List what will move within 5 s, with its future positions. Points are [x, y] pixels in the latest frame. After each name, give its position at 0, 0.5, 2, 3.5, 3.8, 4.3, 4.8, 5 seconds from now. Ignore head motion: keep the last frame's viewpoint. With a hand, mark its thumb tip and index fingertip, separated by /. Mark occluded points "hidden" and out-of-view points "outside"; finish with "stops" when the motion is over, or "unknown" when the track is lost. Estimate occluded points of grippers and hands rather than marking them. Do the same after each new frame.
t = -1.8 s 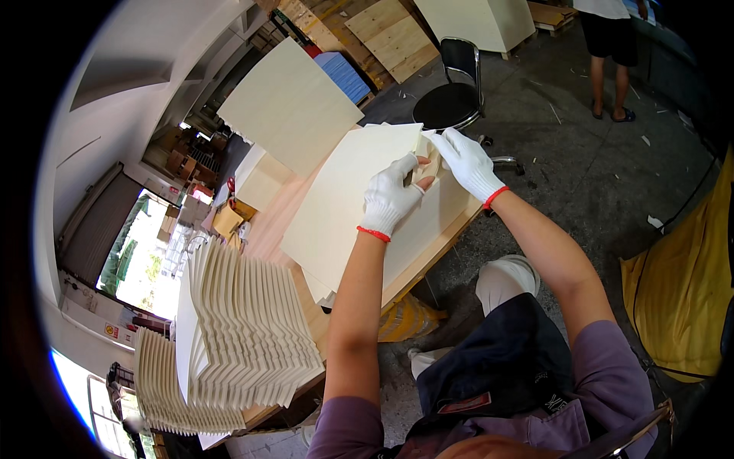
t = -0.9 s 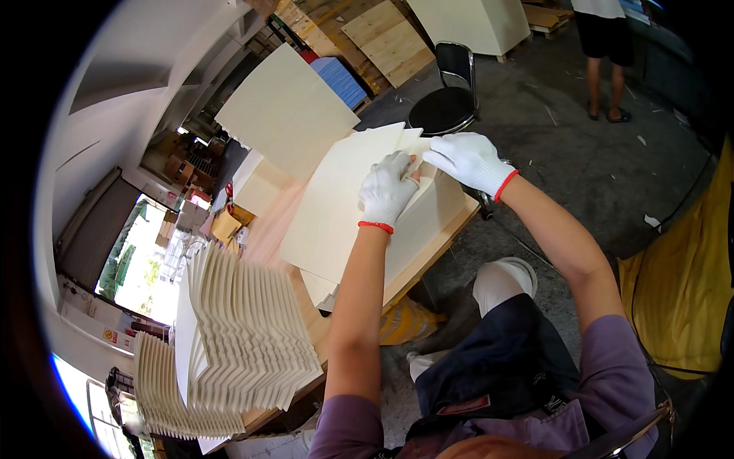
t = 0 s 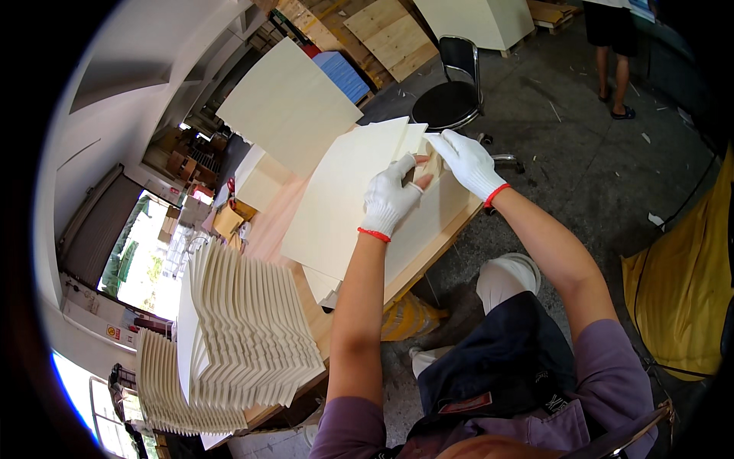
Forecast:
fanned bundle of cream paper sheets: [341, 195] [340, 196] [346, 198] [384, 220] [379, 220] [337, 215] [238, 231] [148, 293]
left hand: [425, 177]/[423, 160] [420, 173]/[419, 158] [400, 238]/[396, 222] [340, 265]/[344, 260] [331, 262]/[335, 258] [307, 253]/[311, 247] [258, 309]/[245, 291] [194, 353]/[170, 337]
right hand: [434, 139]/[442, 145] [433, 139]/[443, 148] [396, 173]/[391, 171] [485, 212]/[487, 216] [476, 204]/[470, 210] [394, 207]/[396, 231] [309, 261]/[304, 245] [198, 286]/[202, 272]

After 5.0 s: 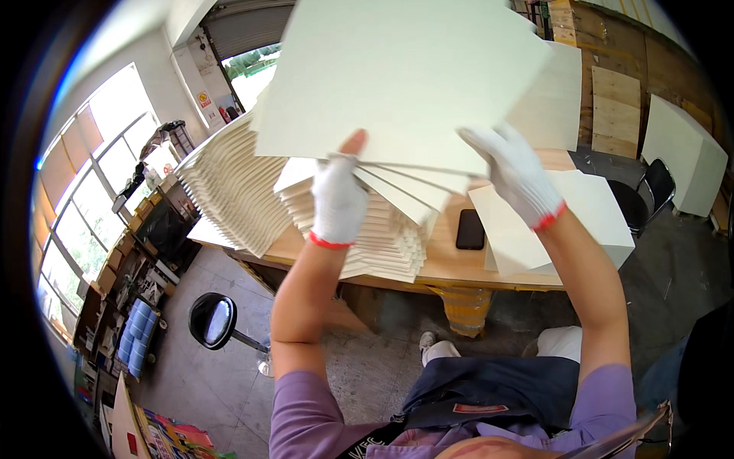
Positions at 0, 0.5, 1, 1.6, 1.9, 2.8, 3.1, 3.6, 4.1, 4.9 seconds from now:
fanned bundle of cream paper sheets: [396, 80] [344, 127] [350, 127] [352, 135] stops
batch of cream paper sheets: [539, 224] [539, 224] [539, 224] [539, 224] [539, 224] [577, 212] [578, 214] [581, 211] [579, 209] [582, 202]
left hand: [360, 161]/[357, 128] [324, 143]/[326, 145] [322, 147]/[321, 144] [306, 172]/[312, 170] [476, 308]/[484, 259] [498, 243]/[508, 229] [484, 248]/[485, 218] [482, 239]/[486, 216] [594, 221]/[599, 216] [596, 226]/[604, 224]
right hand: [469, 129]/[465, 124] [486, 198]/[467, 196] [538, 290]/[522, 285] [555, 312]/[544, 310] [568, 322]/[558, 318] [623, 255]/[632, 240] [626, 256]/[634, 251] [625, 257]/[633, 253] [624, 254]/[626, 251] [618, 211]/[621, 225]

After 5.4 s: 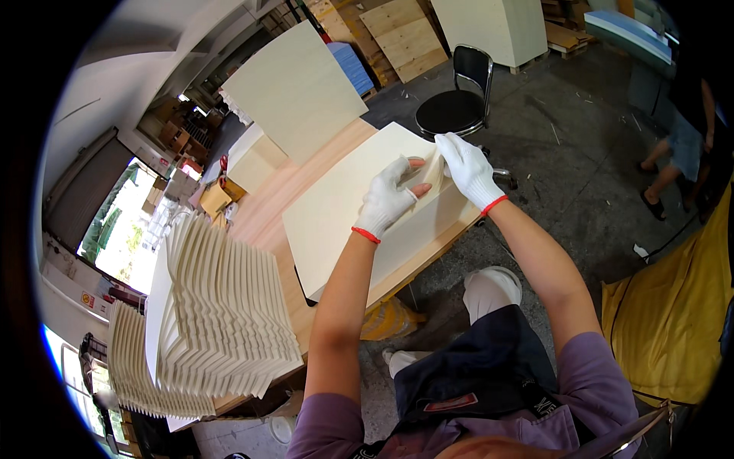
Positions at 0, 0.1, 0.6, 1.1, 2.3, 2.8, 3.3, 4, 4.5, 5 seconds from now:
right hand: [441, 137]/[444, 147] [443, 138]/[444, 148] [438, 143]/[444, 150] [432, 141]/[447, 153] [440, 139]/[447, 155] [440, 139]/[447, 155] [440, 139]/[447, 156] [453, 154]/[473, 161] [435, 158]/[446, 157] [444, 144]/[449, 158]

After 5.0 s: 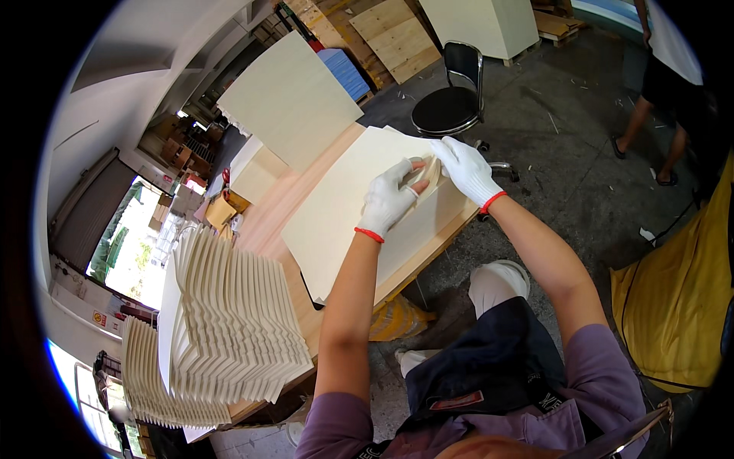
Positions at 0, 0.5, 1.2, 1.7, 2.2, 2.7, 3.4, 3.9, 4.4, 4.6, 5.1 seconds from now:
right hand: [435, 142]/[442, 155] [436, 143]/[442, 157] [437, 143]/[444, 159] [435, 142]/[446, 161] [441, 170]/[458, 164] [435, 143]/[443, 159] stops

